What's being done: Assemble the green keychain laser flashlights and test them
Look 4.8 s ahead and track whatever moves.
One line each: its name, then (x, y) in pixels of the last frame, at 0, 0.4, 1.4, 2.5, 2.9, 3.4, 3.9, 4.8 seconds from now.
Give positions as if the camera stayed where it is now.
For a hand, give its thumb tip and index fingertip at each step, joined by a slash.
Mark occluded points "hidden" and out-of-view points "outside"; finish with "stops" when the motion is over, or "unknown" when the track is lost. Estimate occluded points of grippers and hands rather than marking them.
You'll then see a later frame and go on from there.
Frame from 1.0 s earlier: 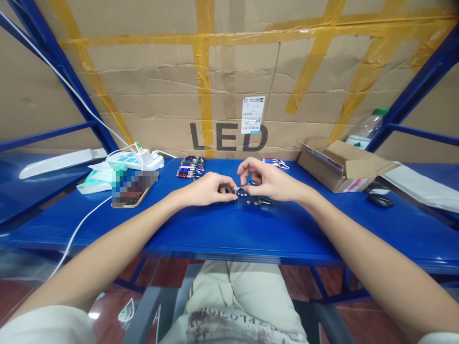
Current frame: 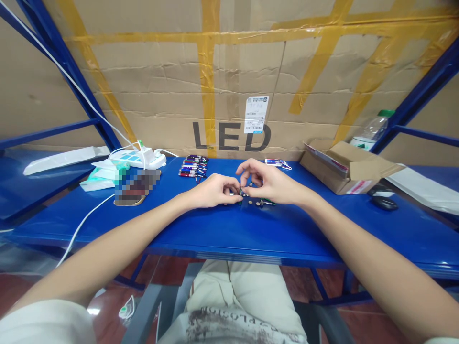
right hand: (245, 192)/(239, 176) (243, 193)/(240, 178) (254, 204)/(247, 196) (255, 202)/(245, 194) (249, 195)/(239, 179) (246, 195)/(238, 179) (256, 194)/(247, 184) (249, 192)/(245, 177)

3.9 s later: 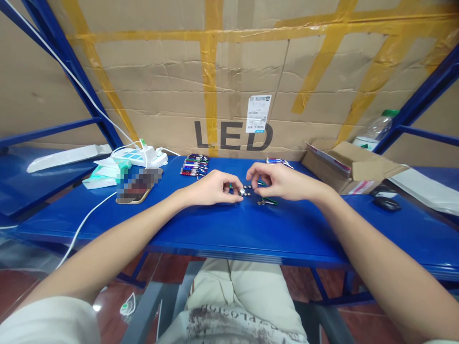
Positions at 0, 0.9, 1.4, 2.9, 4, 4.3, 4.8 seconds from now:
green flashlight body: (237, 192) (240, 193) (240, 194) (240, 177) stops
left hand: (244, 201)/(242, 195) (245, 203)/(242, 199) (246, 204)/(241, 200) (241, 182)/(242, 180) stops
right hand: (258, 193)/(249, 183) (251, 191)/(247, 176) (249, 196)/(240, 179) (252, 174)/(254, 176) (247, 179)/(248, 182) stops

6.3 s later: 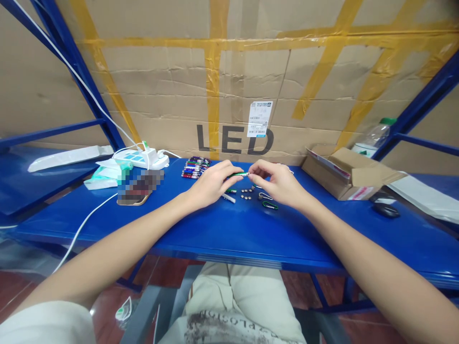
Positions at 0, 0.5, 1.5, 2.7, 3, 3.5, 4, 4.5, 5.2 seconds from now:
silver flashlight collar: (246, 174) (244, 176) (247, 183) (243, 176) (243, 176) (243, 178) stops
right hand: (249, 176)/(251, 179) (247, 178)/(248, 181) (249, 186)/(254, 188) (244, 175)/(247, 181) (247, 178)/(247, 183) (246, 180)/(246, 184) stops

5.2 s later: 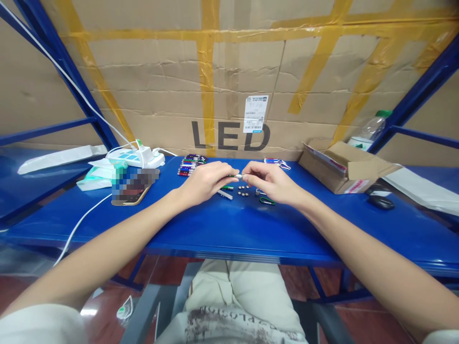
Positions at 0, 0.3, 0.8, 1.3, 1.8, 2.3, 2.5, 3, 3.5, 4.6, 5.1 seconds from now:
green flashlight body: (232, 176) (235, 179) (230, 174) (227, 175) (232, 177) (233, 177) (230, 174) (227, 174) (232, 176) (227, 175) (224, 171)
left hand: (236, 181)/(237, 177) (237, 184)/(238, 181) (240, 178)/(238, 175) (243, 177)/(237, 180) (239, 183)/(237, 179) (237, 181)/(238, 176) (237, 178)/(237, 175) (239, 176)/(236, 176) (238, 181)/(239, 177) (245, 177)/(238, 178) (240, 172)/(236, 174)
right hand: (242, 177)/(244, 183) (243, 181)/(249, 185) (240, 174)/(245, 176) (242, 176)/(243, 182) (241, 179)/(247, 183) (243, 177)/(246, 180) (241, 173)/(246, 174) (243, 175)/(243, 180) (242, 177)/(248, 181) (248, 186)/(256, 189) (269, 207)/(269, 208)

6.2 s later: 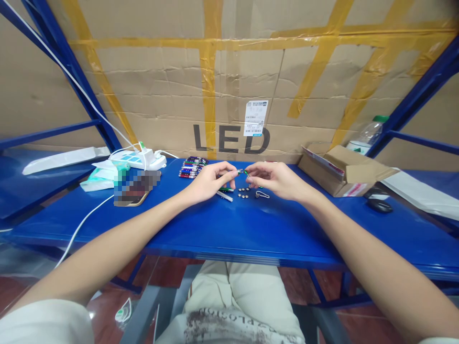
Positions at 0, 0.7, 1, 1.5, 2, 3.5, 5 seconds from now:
green flashlight body: (227, 173) (228, 174) (229, 175) (230, 176) (229, 173) (227, 176) (237, 218)
green carabiner with end cap: (248, 172) (248, 172) (249, 171) (246, 173) (246, 172) (247, 173) (255, 218)
silver flashlight collar: (237, 171) (238, 172) hidden hidden hidden (237, 174) (243, 218)
left hand: (240, 172)/(238, 176) (239, 174)/(238, 176) (237, 179)/(239, 177) (237, 180)/(239, 176) (235, 175)/(238, 172) (235, 178)/(236, 175) (238, 219)/(232, 216)
right hand: (247, 181)/(245, 177) (248, 179)/(245, 173) (249, 175)/(247, 171) (246, 178)/(243, 175) (248, 178)/(244, 175) (248, 177)/(250, 177) (258, 221)/(262, 217)

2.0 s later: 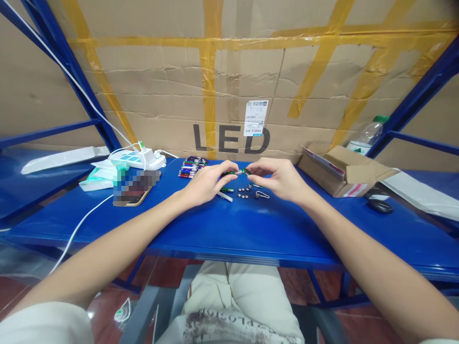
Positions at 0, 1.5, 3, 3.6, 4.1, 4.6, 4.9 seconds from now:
green flashlight body: (229, 173) (227, 176) (237, 218) (237, 217) (238, 213) stops
green carabiner with end cap: (246, 172) (247, 173) (255, 218) stops
silver flashlight collar: hidden (237, 174) (243, 218) (243, 217) stops
left hand: (235, 176)/(238, 172) (235, 178)/(236, 176) (238, 220)/(232, 217) (236, 221)/(234, 216) (239, 213)/(233, 212) (226, 190)/(227, 193) (227, 198)/(226, 198)
right hand: (248, 178)/(244, 175) (249, 177)/(250, 177) (258, 221)/(262, 217) (253, 220)/(257, 217) (248, 189)/(253, 192) (246, 193)/(241, 192) (245, 196)/(239, 197)

